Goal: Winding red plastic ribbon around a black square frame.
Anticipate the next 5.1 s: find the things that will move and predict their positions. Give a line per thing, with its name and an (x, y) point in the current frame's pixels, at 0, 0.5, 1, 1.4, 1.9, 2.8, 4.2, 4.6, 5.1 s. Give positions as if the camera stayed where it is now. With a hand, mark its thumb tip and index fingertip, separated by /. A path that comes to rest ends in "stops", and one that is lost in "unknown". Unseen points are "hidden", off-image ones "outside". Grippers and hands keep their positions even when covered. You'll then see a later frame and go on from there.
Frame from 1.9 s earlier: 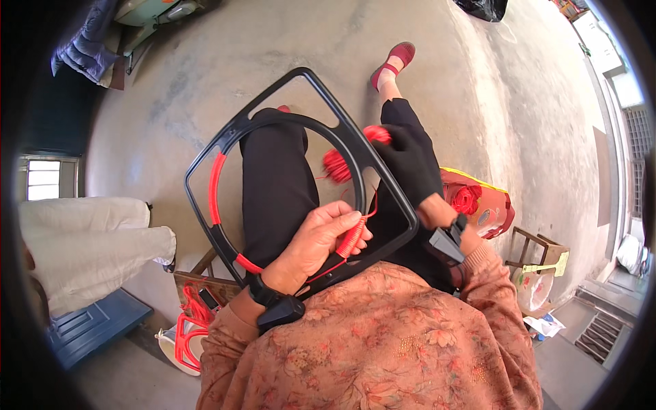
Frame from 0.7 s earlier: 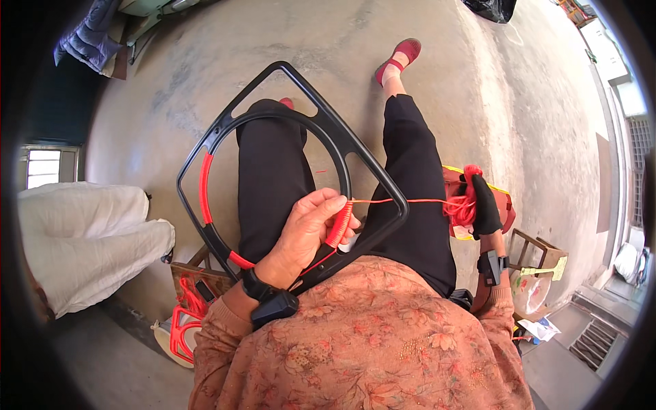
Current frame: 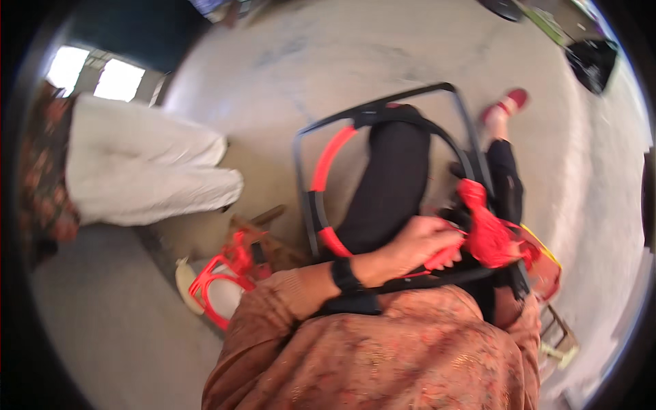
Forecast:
black square plastic frame with inner ring: (402, 195) (385, 194) (386, 195) (393, 194) (372, 192) (374, 182) (390, 189) stops
bundle of red plastic ribbon: (488, 232) (518, 274) (518, 251) (444, 195) (462, 229) (513, 243) (504, 265) (513, 266) (520, 223)
left hand: (459, 234)/(458, 244) (451, 229)/(451, 237) (453, 224)/(451, 238) (458, 224)/(459, 239) (439, 213)/(441, 228) (436, 215)/(437, 226) (439, 231)/(440, 246) (442, 222)/(445, 233) (440, 229)/(443, 241)
right hand: (473, 205)/(456, 186) (518, 254)/(516, 239) (527, 218)/(530, 204) (458, 169)/(454, 157) (465, 214)/(459, 203) (521, 221)/(523, 210) (541, 234)/(525, 238) (545, 236)/(533, 240) (523, 210)/(528, 199)

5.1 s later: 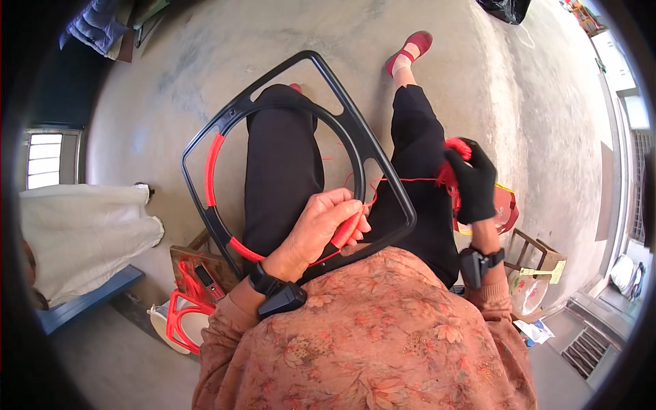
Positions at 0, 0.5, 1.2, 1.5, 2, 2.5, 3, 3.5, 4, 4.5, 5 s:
black square plastic frame with inner ring: (291, 174) (294, 177) (286, 177) (284, 177) (287, 175) (279, 191) (273, 191) (266, 192) (268, 190) (285, 190) (283, 188)
bundle of red plastic ribbon: (451, 167) (363, 204) (367, 209) (412, 224) (490, 197) (339, 140) (359, 182) (417, 198) (477, 192) (336, 141) (378, 189)
left hand: (356, 200)/(364, 211) (351, 208)/(366, 216) (351, 194)/(358, 204) (348, 194)/(356, 204) (348, 187)/(354, 198) (356, 195)/(362, 212) (348, 193)/(357, 202) (340, 188)/(348, 202) (344, 185)/(349, 201) (362, 194)/(366, 207) (361, 192)/(368, 196)
right hand: (451, 153)/(454, 140) (381, 126)/(329, 153) (387, 199)/(372, 190) (416, 194)/(407, 185) (506, 175)/(491, 167) (375, 128)/(378, 110) (349, 159)/(336, 146) (384, 193)/(380, 183) (486, 154)/(483, 152) (374, 133)/(372, 119) (380, 175)/(374, 163)

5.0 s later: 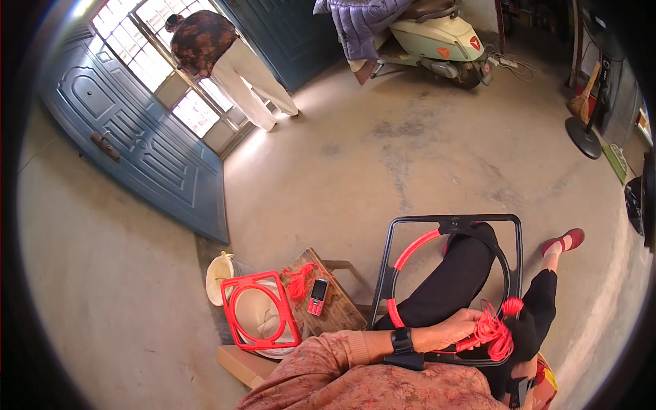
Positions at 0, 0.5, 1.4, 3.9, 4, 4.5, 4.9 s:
black square plastic frame with inner ring: (449, 289) (449, 287) (454, 292) (448, 288) (446, 289) (457, 287) (464, 286)
bundle of red plastic ribbon: (495, 330) (534, 370) (498, 320) (489, 345) (490, 346) (537, 363) (537, 364)
right hand: (504, 322)/(504, 312) (533, 351)/(536, 345) (504, 289)/(503, 285) (503, 323)/(498, 319) (506, 322)/(500, 320) (557, 352)/(550, 343) (563, 348)/(556, 343)

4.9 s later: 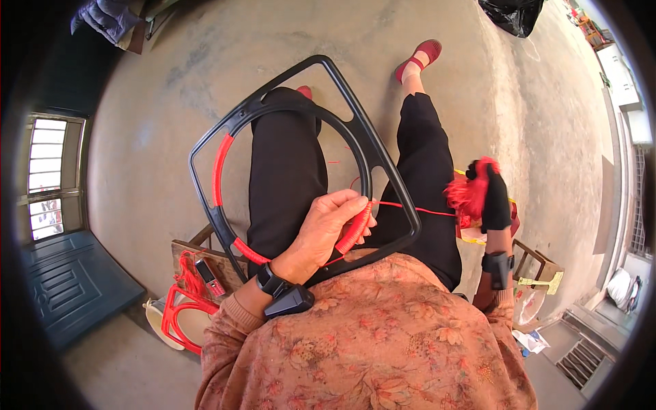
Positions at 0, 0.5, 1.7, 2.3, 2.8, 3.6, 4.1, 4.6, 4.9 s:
bundle of red plastic ribbon: (468, 194) (358, 188) (495, 213) (417, 166) (329, 185) (377, 205) (475, 208) (405, 139) (370, 207)
left hand: (362, 198)/(369, 207) (364, 201)/(373, 206) (356, 185)/(362, 194) (351, 186)/(356, 197) (362, 195)/(369, 203) (361, 193)/(363, 204) (348, 187)/(355, 196) (361, 203)/(366, 211) (358, 211)/(364, 215)
right hand: (489, 165)/(475, 162) (371, 143)/(350, 138) (517, 192)/(504, 190) (416, 138)/(411, 136) (363, 131)/(333, 136) (382, 202)/(382, 182) (482, 184)/(478, 183) (410, 140)/(413, 128) (372, 148)/(345, 146)

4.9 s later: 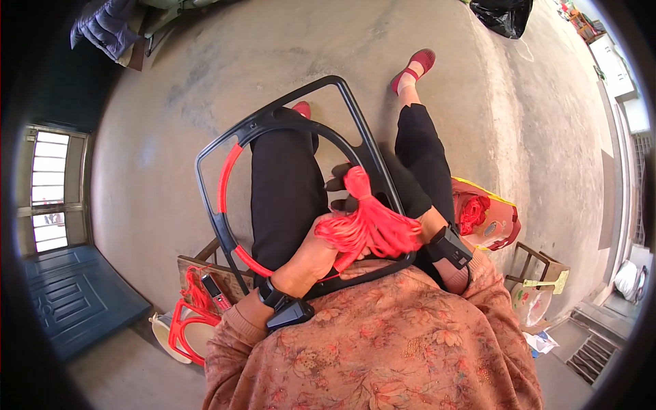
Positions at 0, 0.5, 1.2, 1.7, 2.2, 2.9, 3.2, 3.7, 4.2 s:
bundle of red plastic ribbon: (369, 219) (398, 236) (441, 190) (363, 210) (383, 234) (480, 233) (470, 240) (352, 165) (372, 212)
left hand: (359, 224)/(364, 227) (362, 208)/(367, 219) (360, 205)/(362, 214) (359, 209)/(364, 208) (364, 209)/(368, 217) (361, 215)/(372, 228) (362, 202)/(376, 210) (367, 213)/(370, 223) (357, 210)/(363, 209)
right hand: (369, 163)/(344, 162) (395, 238)/(393, 227) (448, 171)/(449, 161) (382, 144)/(344, 151) (389, 232)/(384, 220) (492, 207)/(475, 208) (476, 208)/(460, 213) (385, 152)/(379, 145) (374, 193)/(372, 183)

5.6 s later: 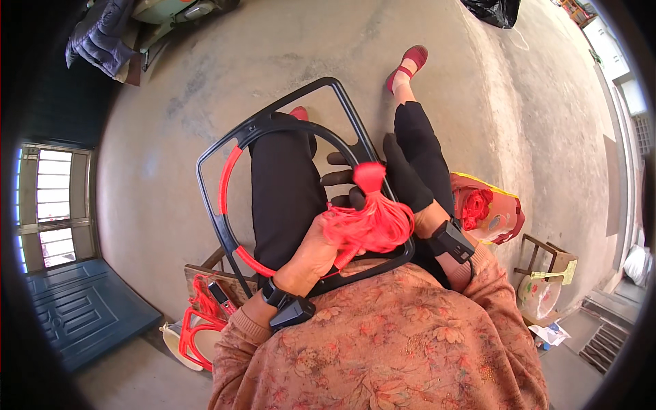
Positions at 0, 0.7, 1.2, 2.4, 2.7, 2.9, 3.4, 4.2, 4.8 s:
bundle of red plastic ribbon: (371, 213) (454, 225) (347, 165) (387, 229) (445, 220) (473, 189) (369, 152) (380, 244) (491, 214)
left hand: (356, 213)/(362, 207) (356, 205)/(361, 218) (362, 212)/(366, 219) (358, 207)/(363, 214) (360, 204)/(371, 211) (357, 205)/(366, 214) (363, 212)/(373, 219) (356, 210)/(361, 216) (354, 206)/(360, 214)
right hand: (379, 146)/(337, 154) (455, 196)/(448, 191) (370, 145)/(368, 136) (388, 246)/(386, 230) (444, 194)/(438, 192) (493, 165)/(482, 165) (389, 148)/(386, 141) (377, 230)/(370, 219) (506, 191)/(491, 190)

